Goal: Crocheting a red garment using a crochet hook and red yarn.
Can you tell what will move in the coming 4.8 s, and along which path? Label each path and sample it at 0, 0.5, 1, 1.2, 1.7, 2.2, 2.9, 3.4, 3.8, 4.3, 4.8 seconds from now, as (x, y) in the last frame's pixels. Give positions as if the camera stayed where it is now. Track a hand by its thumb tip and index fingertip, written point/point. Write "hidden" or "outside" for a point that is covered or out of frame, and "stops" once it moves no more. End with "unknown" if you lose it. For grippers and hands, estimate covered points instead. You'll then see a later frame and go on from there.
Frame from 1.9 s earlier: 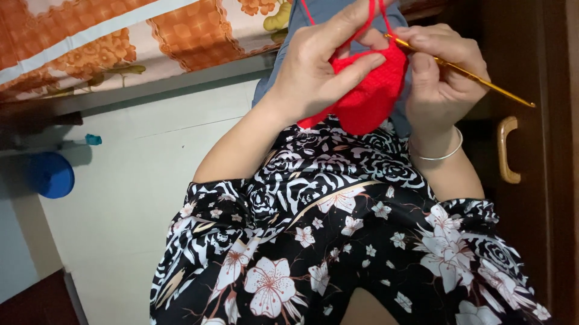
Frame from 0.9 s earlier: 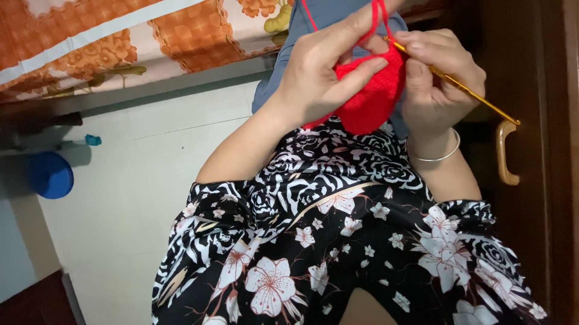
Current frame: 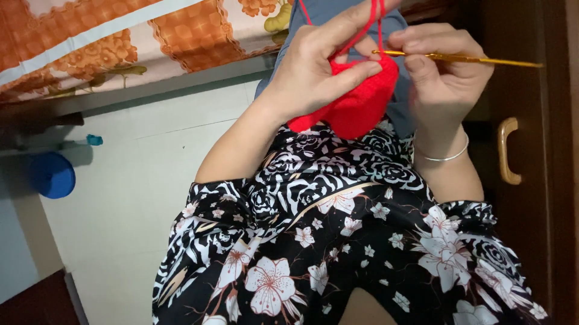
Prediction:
red crocheted garment: (358, 97) (356, 99) (376, 89) (372, 92) (350, 92) (346, 100) stops
gold crochet hook: (457, 59) (449, 61) (470, 50) (465, 47) (451, 52) (458, 48) (467, 48) (470, 48) (466, 43) (471, 43) (451, 38)
left hand: (377, 63)/(382, 2) (382, 68)/(393, 3) (372, 88)/(380, 11) (364, 72)/(380, 12) (344, 51)/(395, 11) (377, 72)/(398, 14) (373, 74)/(386, 18) (375, 76)/(387, 13) (373, 59)/(381, 8) (369, 60)/(387, 10) (368, 61)/(387, 9)
right hand: (410, 54)/(410, 50) (399, 61)/(399, 53) (412, 50)/(414, 44) (414, 48)/(414, 43) (409, 54)/(405, 49) (414, 56)/(411, 50) (406, 59)/(401, 52) (403, 56)/(401, 51) (420, 47)/(412, 44) (420, 56)/(416, 48) (421, 48)/(414, 47)

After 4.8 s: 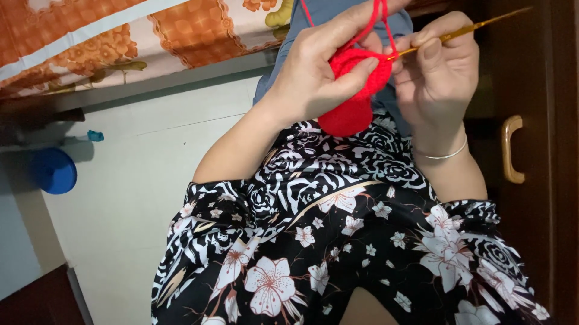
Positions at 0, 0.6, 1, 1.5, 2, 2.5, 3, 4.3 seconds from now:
red crocheted garment: (351, 96) (350, 97) (354, 94) (368, 89) (375, 97) (366, 98) (358, 85) (373, 89)
gold crochet hook: (460, 32) (476, 36) (483, 59) (460, 98) (432, 100) (444, 107) (486, 67) (471, 71)
left hand: (374, 56)/(394, 2) (374, 55)/(392, 1) (367, 55)/(383, 9) (382, 52)/outside (403, 52)/outside (394, 57)/outside (381, 49)/outside (400, 53)/outside
right hand: (428, 42)/(421, 41) (426, 45)/(424, 44) (422, 57)/(421, 50) (415, 65)/(412, 54) (406, 52)/(427, 45) (406, 75)/(415, 62) (445, 60)/(438, 53) (427, 50)/(423, 40)

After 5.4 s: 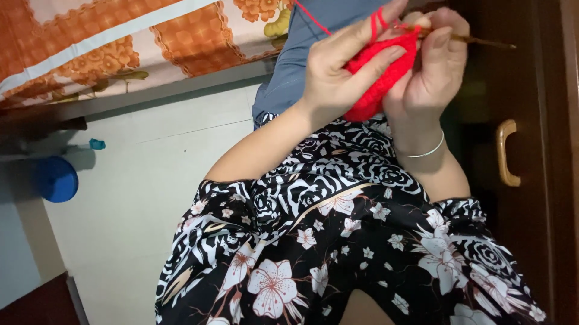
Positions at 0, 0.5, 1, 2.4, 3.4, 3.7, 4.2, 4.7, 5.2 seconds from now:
red crocheted garment: (375, 79) (359, 99) (356, 100) (356, 96) (362, 99) (376, 88) (361, 81) (341, 99) (342, 100)
gold crochet hook: (457, 38) (462, 73) (474, 85) (463, 55) (472, 44) (481, 42) (468, 47) (461, 53) (461, 53)
left hand: (399, 51)/(396, 9) (390, 59)/(390, 15) (386, 60)/(392, 20) (376, 50)/(371, 45) (372, 71)/outside (371, 86)/outside (338, 33)/outside (364, 75)/(391, 17) (365, 77)/(369, 7)
right hand: (445, 34)/(440, 18) (414, 61)/(410, 54) (422, 60)/(421, 63) (424, 46)/(419, 43) (439, 45)/(426, 42) (442, 39)/(435, 37) (435, 44)/(425, 39) (423, 57)/(412, 53) (426, 53)/(411, 52)

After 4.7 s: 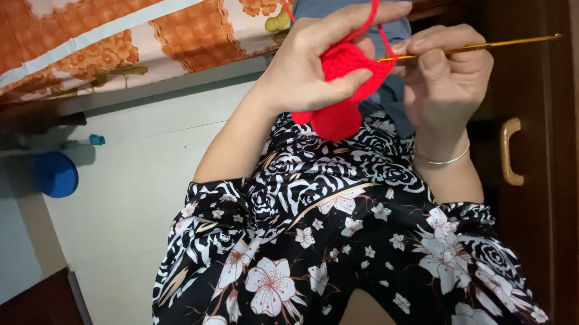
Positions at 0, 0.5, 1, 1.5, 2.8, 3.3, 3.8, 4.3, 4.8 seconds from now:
gold crochet hook: (469, 48) (469, 48) (475, 49) (463, 66) (479, 52) (480, 74) (483, 74) (481, 40) (483, 49)
left hand: (368, 70)/(397, 9) (368, 73)/outside (368, 74)/outside (374, 72)/outside (366, 73)/outside (361, 69)/outside (377, 60)/outside (380, 59)/(377, 11) (378, 62)/outside
right hand: (429, 52)/(418, 48) (432, 48)/(416, 46) (434, 49)/(419, 48) (418, 63)/(409, 58) (428, 47)/(422, 47) (409, 52)/(405, 58) (419, 42)/(422, 47) (445, 41)/(441, 38) (440, 46)/(440, 42)

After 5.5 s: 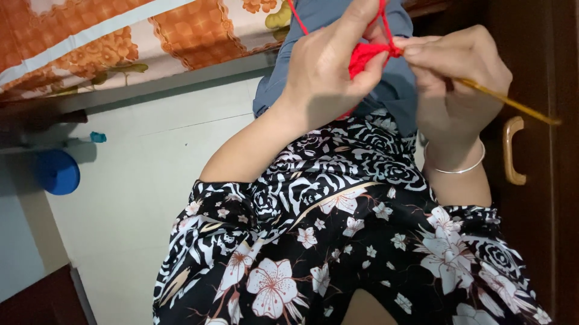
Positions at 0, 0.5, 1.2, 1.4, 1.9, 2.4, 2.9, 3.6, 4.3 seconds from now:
red crocheted garment: (360, 70) (358, 93) (360, 97) (360, 98) (361, 98) (360, 98) (360, 96) (364, 92) (363, 96)
gold crochet hook: (473, 85) (491, 45) (463, 30) (454, 29) (460, 28) (488, 43) (490, 59) (479, 87) (470, 29)
left hand: (374, 53)/outside (383, 52)/outside (385, 61)/outside (386, 62)/outside (381, 62)/outside (382, 58)/outside (377, 55)/outside (380, 50)/outside (380, 52)/outside
right hand: (412, 55)/(408, 55) (439, 44)/(437, 41) (443, 35)/(439, 29) (439, 33)/(435, 28) (444, 33)/(437, 28) (441, 39)/(441, 38) (432, 45)/(427, 49) (421, 51)/(422, 53) (443, 33)/(439, 28)

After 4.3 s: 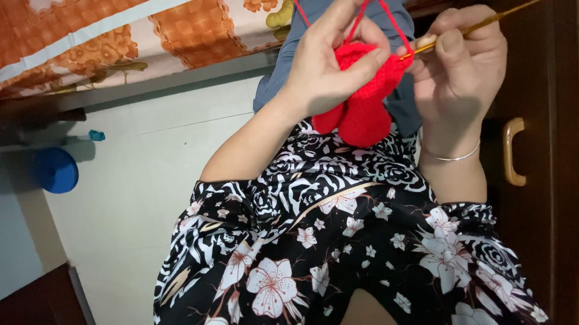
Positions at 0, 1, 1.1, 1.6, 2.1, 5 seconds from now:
red crocheted garment: (364, 96) (363, 94) (363, 94) (363, 96) (362, 96) (393, 67)
gold crochet hook: (472, 28) (495, 62) (494, 56) (486, 37) (487, 36) hidden
left hand: (382, 51)/outside (380, 47)/(376, 28) (383, 49)/(378, 20) (388, 65)/outside (386, 68)/outside outside
right hand: (445, 32)/(442, 27) (428, 43)/(423, 41) (431, 41)/(426, 40) (442, 37)/(440, 35) (445, 40)/(440, 35) (456, 32)/(438, 22)

